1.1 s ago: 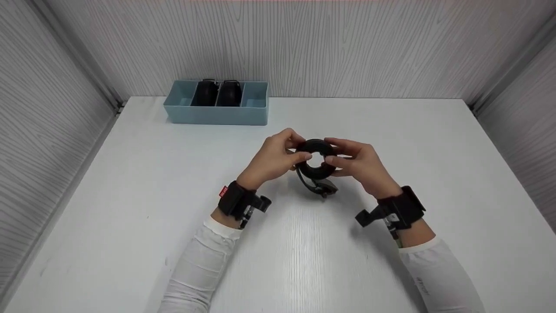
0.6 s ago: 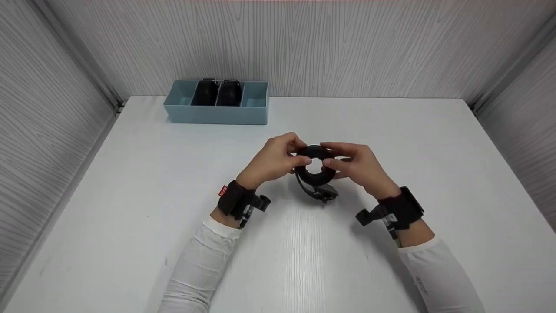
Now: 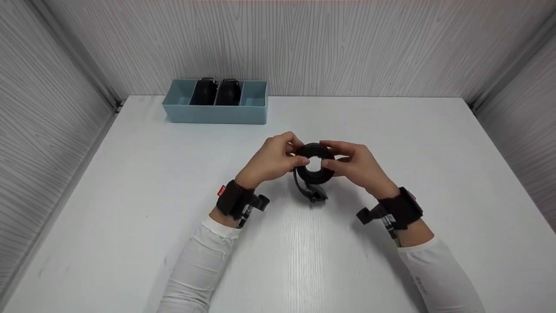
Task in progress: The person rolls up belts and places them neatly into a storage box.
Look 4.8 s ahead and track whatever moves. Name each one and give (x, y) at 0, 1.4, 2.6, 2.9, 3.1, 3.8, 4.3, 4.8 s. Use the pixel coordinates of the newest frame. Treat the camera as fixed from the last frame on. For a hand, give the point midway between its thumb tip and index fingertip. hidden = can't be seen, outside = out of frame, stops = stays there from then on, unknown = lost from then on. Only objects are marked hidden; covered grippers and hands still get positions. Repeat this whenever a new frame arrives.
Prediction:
black belt with metal buckle: (314, 164) (312, 149) (317, 155) (315, 163) stops
left hand: (303, 151) (297, 138) (302, 146) (302, 151) (303, 152) (307, 153) stops

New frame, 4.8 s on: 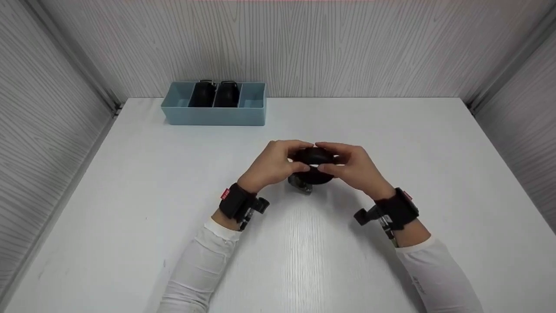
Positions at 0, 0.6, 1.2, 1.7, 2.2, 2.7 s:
black belt with metal buckle: (313, 165) (304, 156) (312, 167) (308, 164) (310, 162) (309, 156)
left hand: (308, 152) (300, 135) (317, 148) (300, 132) (310, 148) (308, 142)
right hand: (314, 151) (317, 138) (311, 148) (313, 151) (311, 147) (314, 142)

